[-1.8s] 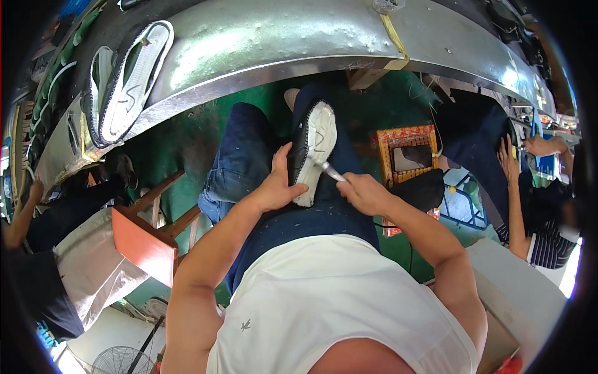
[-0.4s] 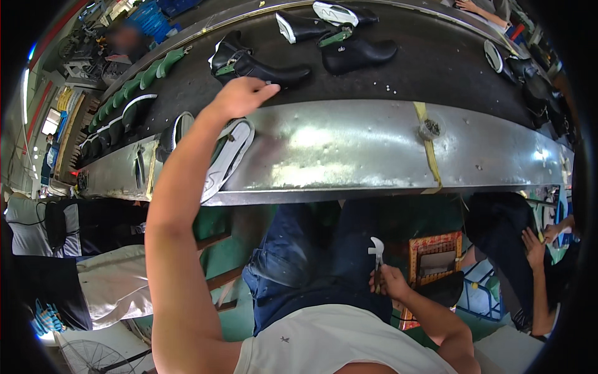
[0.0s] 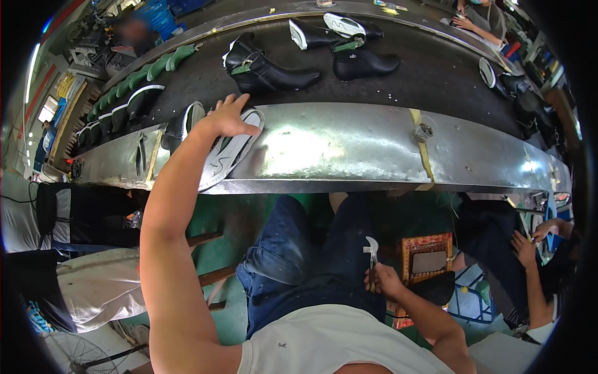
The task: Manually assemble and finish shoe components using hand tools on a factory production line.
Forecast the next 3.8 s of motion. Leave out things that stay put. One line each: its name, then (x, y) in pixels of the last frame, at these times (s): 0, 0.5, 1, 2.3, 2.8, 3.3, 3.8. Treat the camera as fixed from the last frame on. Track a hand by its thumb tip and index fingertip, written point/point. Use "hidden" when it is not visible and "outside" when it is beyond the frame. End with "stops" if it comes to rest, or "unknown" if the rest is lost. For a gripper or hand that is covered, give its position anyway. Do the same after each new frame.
metal lasting pliers: (373, 259) (375, 254) (388, 207) (363, 258) (373, 267) (374, 257) (371, 222)
black ankle boot with white insole: (229, 151) (228, 154) (330, 253) (320, 271) (324, 267) (327, 263) (338, 258)
left hand: (253, 138)/(243, 99) (240, 153)/(216, 120) (311, 274)/(325, 248) (325, 286)/(318, 253) (327, 283)/(320, 252) (328, 281)/(321, 247) (336, 276)/(326, 243)
right hand: (379, 262)/(367, 274) (373, 262)/(369, 265) (384, 222)/(377, 226) (394, 256)/(394, 252) (401, 263)/(393, 252) (399, 252)/(399, 247) (401, 209)/(400, 204)

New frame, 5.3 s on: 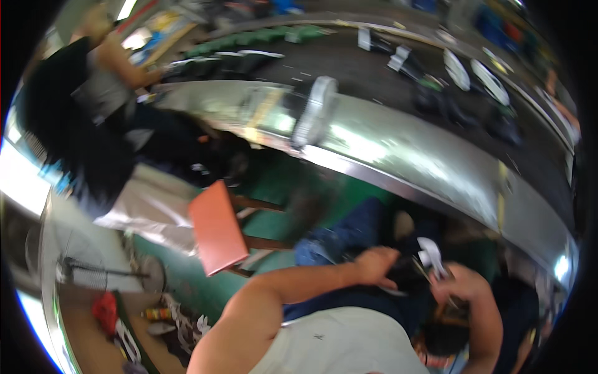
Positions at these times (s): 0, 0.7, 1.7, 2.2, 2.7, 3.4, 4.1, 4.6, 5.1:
metal lasting pliers: (435, 264) (412, 224) (430, 240) (413, 263) (408, 260) (424, 242) (415, 265) (407, 271) (411, 266)
black ankle boot with white insole: (404, 266) (382, 254) (389, 261) (390, 264) (390, 263) (393, 263) (389, 264) (382, 259) (385, 261)
left hand: (390, 287)/(395, 256) (389, 256)/(390, 205) (396, 241)/(407, 220) (400, 243)/(408, 221) (398, 241)/(407, 221) (398, 258)/(396, 232) (375, 266)/(390, 248) (385, 232)/(375, 243) (389, 235)/(377, 244)
right hand: (433, 288)/(435, 284) (403, 234)/(396, 237) (416, 256)/(420, 249) (408, 275)/(403, 280) (402, 272)/(408, 272) (419, 247)/(411, 253) (404, 276)/(405, 271) (399, 287)/(395, 287) (403, 274)/(395, 274)

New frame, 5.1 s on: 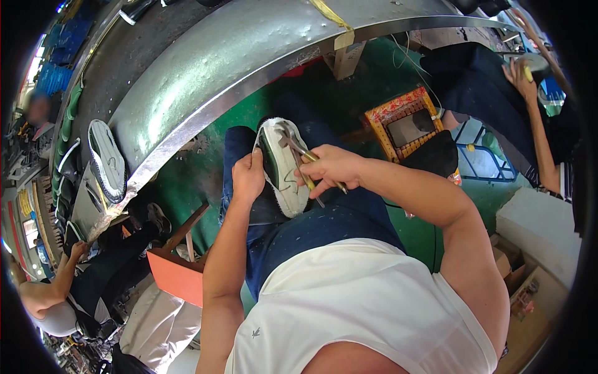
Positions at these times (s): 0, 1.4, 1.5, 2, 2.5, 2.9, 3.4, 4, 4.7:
metal lasting pliers: (301, 154) (303, 149) (305, 149) (295, 141) (305, 142) (301, 144) (301, 142) (341, 140) (342, 138)
black ankle boot with white insole: (283, 169) (292, 165) (289, 165) (291, 164) (279, 166) (283, 166) (283, 167) (307, 165) (303, 166)
left hand: (257, 149)/(261, 164) (269, 147)/(269, 160) (265, 147)/(266, 160) (263, 146)/(263, 161) (254, 130)/(249, 123) (260, 130)/(257, 125) (259, 140)/(256, 127) (294, 163)/(292, 140) (296, 150)/(302, 124)
right hand: (299, 171)/(296, 175) (309, 166)/(316, 163) (310, 167)/(314, 170) (303, 156)/(313, 155) (308, 161)/(310, 163) (299, 163)/(301, 167) (301, 161)/(303, 166) (345, 161)/(343, 159) (344, 159)/(345, 159)

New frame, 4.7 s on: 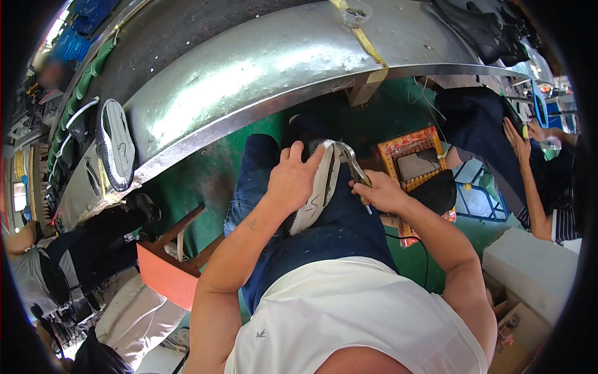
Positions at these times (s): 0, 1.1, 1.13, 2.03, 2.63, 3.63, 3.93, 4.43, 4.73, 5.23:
metal lasting pliers: (355, 166) (333, 161) (331, 160) (333, 178) (310, 174) (310, 171) (318, 176) (337, 135) (311, 135) (302, 136)
black ankle boot with white insole: (316, 187) (306, 186) (307, 187) (288, 186) (301, 189) (298, 187) (296, 184) (304, 193) (305, 202) (302, 207)
left hand: (312, 171)/(322, 147) (308, 155)/(302, 131) (306, 155)/(300, 132) (270, 157)/(276, 137) (286, 158)/(283, 127) (278, 165)/(289, 134) (279, 161)/(288, 131) (288, 177)/(289, 148) (298, 226)/(284, 187) (308, 239)/(281, 187)
right hand: (354, 186)/(354, 186) (335, 176)/(335, 182) (334, 178)/(336, 184) (325, 197)/(321, 197) (302, 178)/(299, 187) (298, 173)/(304, 183) (310, 186)/(311, 193) (325, 154)/(329, 152) (294, 163)/(303, 156) (287, 160)/(294, 158)

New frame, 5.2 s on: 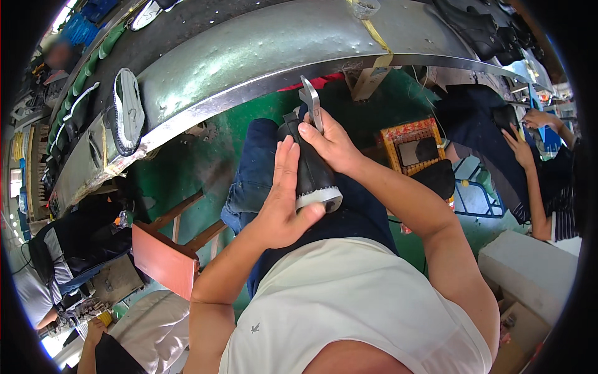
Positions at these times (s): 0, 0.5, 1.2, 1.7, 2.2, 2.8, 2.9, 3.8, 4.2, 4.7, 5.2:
metal lasting pliers: (314, 106) (308, 109) (297, 170) (346, 143) (371, 158) (344, 155) (335, 155) (335, 139) (346, 139) (328, 126) (329, 164)
black ankle boot with white insole: (312, 170) (307, 171) (265, 197) (259, 197) (319, 154) (328, 155) (322, 154) stops
left hand: (318, 202)/(295, 145) (314, 193)/(306, 141) (246, 210)/(229, 177) (247, 187)/(243, 183) (305, 147)/(301, 151) (309, 164)/(309, 158) (298, 154)/(298, 144) (312, 150)/(294, 132) (314, 151)/(311, 126) (317, 157)/(307, 131) (318, 177)/(295, 142)
right hand: (299, 126)/(305, 127) (298, 127)/(303, 126) (296, 201)/(301, 182) (332, 160)/(338, 157) (371, 177)/(371, 176) (364, 172)/(372, 170) (356, 173)/(366, 169) (342, 158)/(348, 158) (349, 150)/(353, 161) (337, 138)/(347, 151) (341, 173)/(346, 171)

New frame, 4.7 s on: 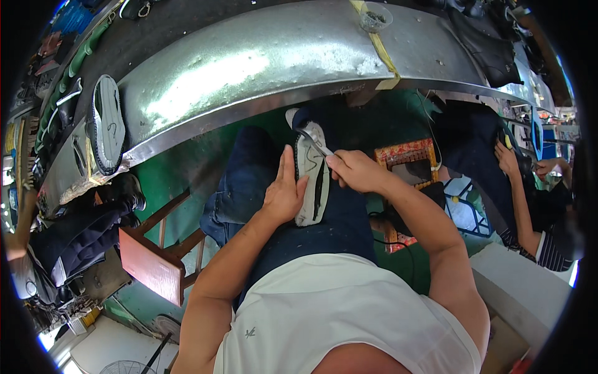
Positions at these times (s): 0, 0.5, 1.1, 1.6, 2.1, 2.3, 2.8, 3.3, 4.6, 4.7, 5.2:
metal lasting pliers: (319, 148) (317, 186) (363, 167) (331, 193) (313, 184) (312, 187) (319, 196) (315, 166) (338, 145) (323, 158) (340, 159)
black ankle boot with white insole: (310, 174) (309, 170) (285, 189) (295, 177) (304, 181) (301, 182) (303, 173) (300, 177) (300, 179) (301, 179) (259, 203)
left hand: (305, 178)/(296, 150) (304, 199)/(283, 160) (203, 185)/(260, 161) (301, 203)/(276, 177) (310, 207)/(273, 179) (301, 203)/(278, 177) (280, 174)/(278, 166) (291, 181)/(276, 162) (303, 195)/(275, 174) (306, 192)/(280, 173) (241, 231)/(236, 173)
right hand: (327, 162)/(336, 174) (329, 199)/(334, 194) (360, 180)/(353, 186) (347, 213)/(342, 197) (349, 196)/(347, 190) (333, 201)/(339, 192) (329, 210)/(333, 198) (331, 180)/(331, 166) (335, 166)/(337, 177) (331, 167)/(335, 178) (344, 164)/(336, 179)

